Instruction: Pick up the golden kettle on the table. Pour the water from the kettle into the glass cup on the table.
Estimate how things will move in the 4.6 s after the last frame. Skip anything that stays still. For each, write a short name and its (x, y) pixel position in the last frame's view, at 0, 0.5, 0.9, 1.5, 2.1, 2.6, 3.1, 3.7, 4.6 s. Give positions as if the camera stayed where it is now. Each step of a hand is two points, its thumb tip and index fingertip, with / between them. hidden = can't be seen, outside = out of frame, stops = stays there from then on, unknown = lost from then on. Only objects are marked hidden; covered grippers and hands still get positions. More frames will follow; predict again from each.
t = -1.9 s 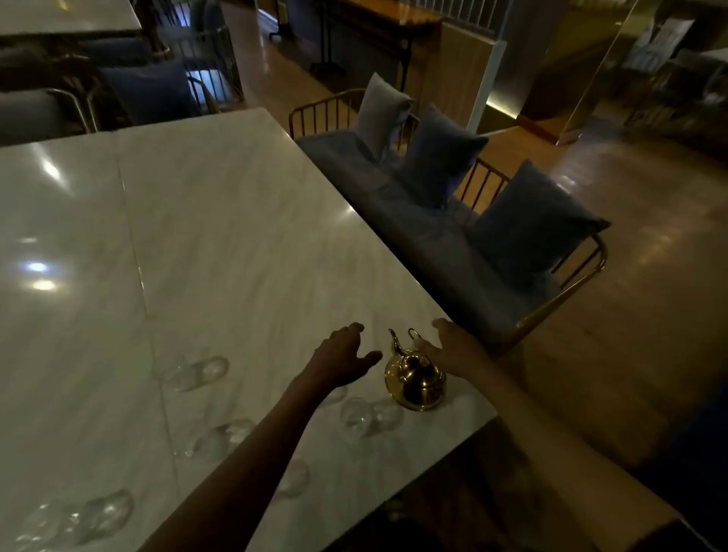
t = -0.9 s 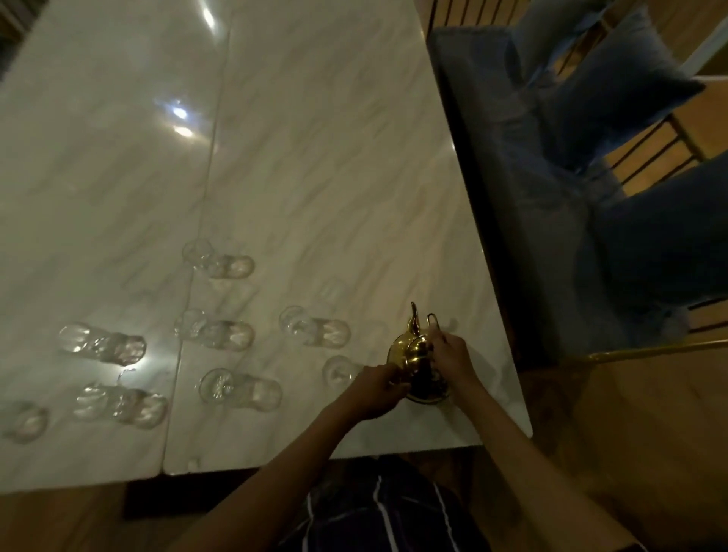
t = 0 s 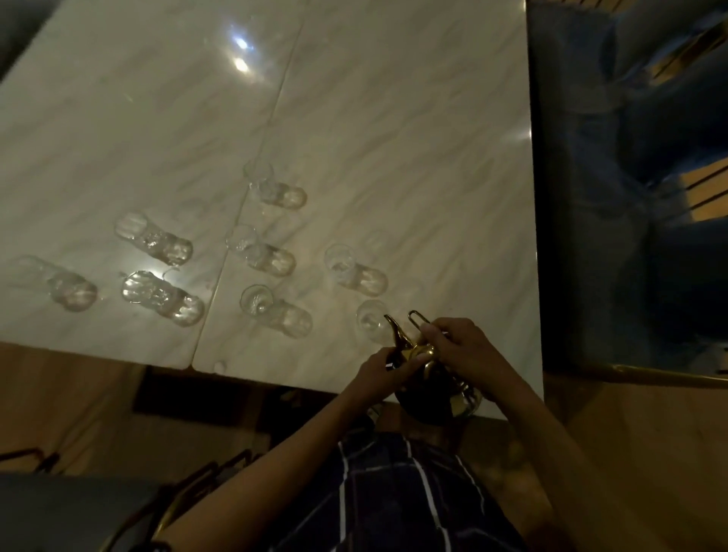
golden kettle: (435, 384) (445, 391) (448, 398) (454, 399) (455, 397) (457, 395) (457, 396) (457, 398) (452, 400)
left hand: (426, 354)/(414, 356) (426, 357)/(422, 368) (427, 361)/(424, 374) (432, 358)/(428, 369) stops

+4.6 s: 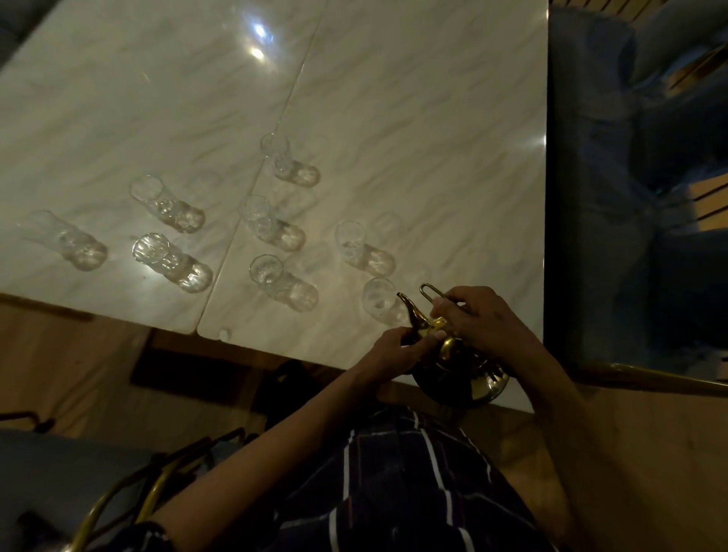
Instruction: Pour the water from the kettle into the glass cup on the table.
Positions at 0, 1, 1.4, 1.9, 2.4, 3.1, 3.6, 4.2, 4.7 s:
golden kettle: (457, 366) (382, 307) (372, 291) (374, 285) (381, 283) stops
left hand: (440, 331)/(432, 344) (379, 272)/(370, 279) (368, 251)/(368, 270) (370, 247)/(373, 268) (376, 246)/(378, 267) stops
right hand: (436, 298)/(429, 313) (372, 231)/(366, 249) (364, 209)/(357, 225) (364, 198)/(359, 218) (371, 196)/(365, 216) stops

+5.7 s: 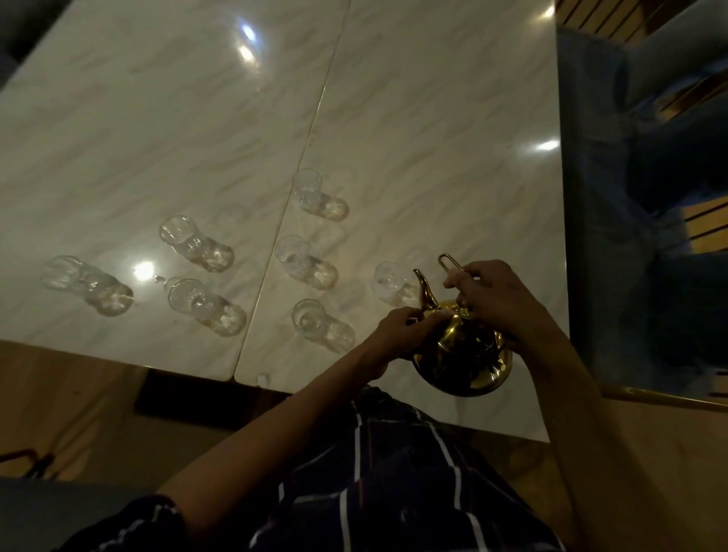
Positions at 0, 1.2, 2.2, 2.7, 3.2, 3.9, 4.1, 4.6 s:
golden kettle: (461, 349) (415, 345) (401, 360) (409, 363) stops
left hand: (450, 310)/(440, 324) (400, 309)/(394, 314) (369, 330)/(370, 340) (377, 333)/(375, 340) (379, 336)/(377, 340) stops
right hand: (451, 268)/(443, 285) (397, 274)/(392, 292) (342, 300)/(346, 316) (351, 302)/(354, 315) (353, 304)/(356, 317) stops

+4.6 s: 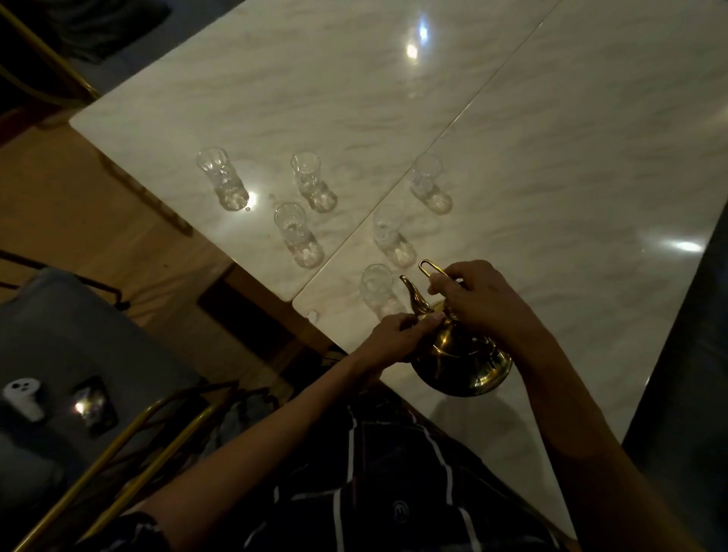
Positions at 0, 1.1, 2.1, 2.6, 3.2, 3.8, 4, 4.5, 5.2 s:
golden kettle: (460, 352) (461, 352) (459, 351) (445, 329) (430, 281) (427, 258) (429, 256) (437, 259) (444, 257)
left hand: (438, 310)/(436, 327) (443, 311)/(438, 328) (441, 311)/(437, 327) (438, 288)/(428, 304) (423, 270)/(417, 241) (420, 247)/(423, 219) (420, 243)/(423, 217) (427, 246)/(431, 220) (433, 246)/(436, 219)
right hand: (434, 269)/(430, 287) (435, 270)/(431, 289) (433, 268)/(429, 286) (434, 248)/(427, 267) (426, 199)/(419, 221) (422, 179)/(417, 200) (423, 179)/(418, 198) (431, 181)/(427, 200) (434, 177)/(429, 197)

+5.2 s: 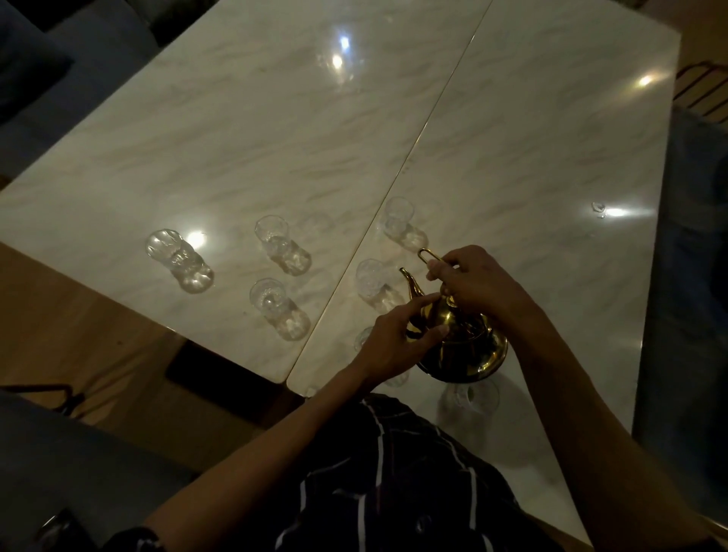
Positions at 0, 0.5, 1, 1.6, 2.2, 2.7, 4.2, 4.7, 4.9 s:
golden kettle: (457, 338) (459, 340) (460, 341) (463, 342) (462, 342) (459, 343) (441, 332) (458, 281) (454, 261)
left hand: (441, 324)/(436, 291) (443, 324)/(437, 290) (443, 326)/(437, 292) (444, 326)/(439, 292) (444, 327)/(437, 292) (442, 327)/(436, 292) (433, 331)/(428, 285) (444, 278)/(444, 235) (443, 257)/(447, 218)
right hand: (432, 257)/(428, 274) (431, 257)/(428, 275) (431, 258)/(426, 278) (433, 258)/(429, 278) (432, 257)/(428, 277) (430, 258)/(426, 277) (434, 253)/(427, 273) (456, 197)/(447, 216) (454, 179)/(446, 198)

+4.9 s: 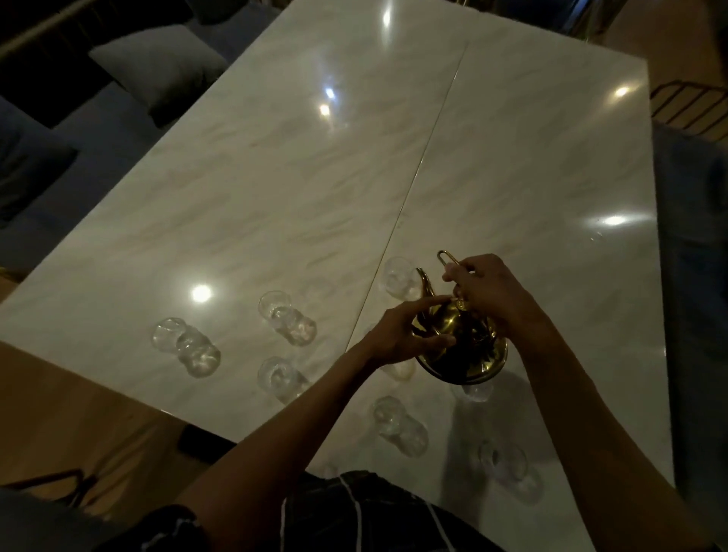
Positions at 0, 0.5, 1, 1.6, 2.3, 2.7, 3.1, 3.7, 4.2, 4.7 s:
golden kettle: (460, 340) (448, 319) (454, 317) (459, 316) (462, 315) (462, 314) (463, 312) (466, 313) stops
left hand: (448, 335)/(447, 293) (439, 311)/(439, 280) (442, 308)/(442, 279) (448, 307)/(447, 277) (450, 306)/(449, 275) (449, 304)/(448, 273) (450, 301)/(449, 270) (452, 302)/(449, 271) stops
right hand: (449, 262)/(443, 279) (437, 244)/(433, 260) (440, 241)/(435, 258) (445, 237)/(439, 254) (446, 233)/(442, 250) stops

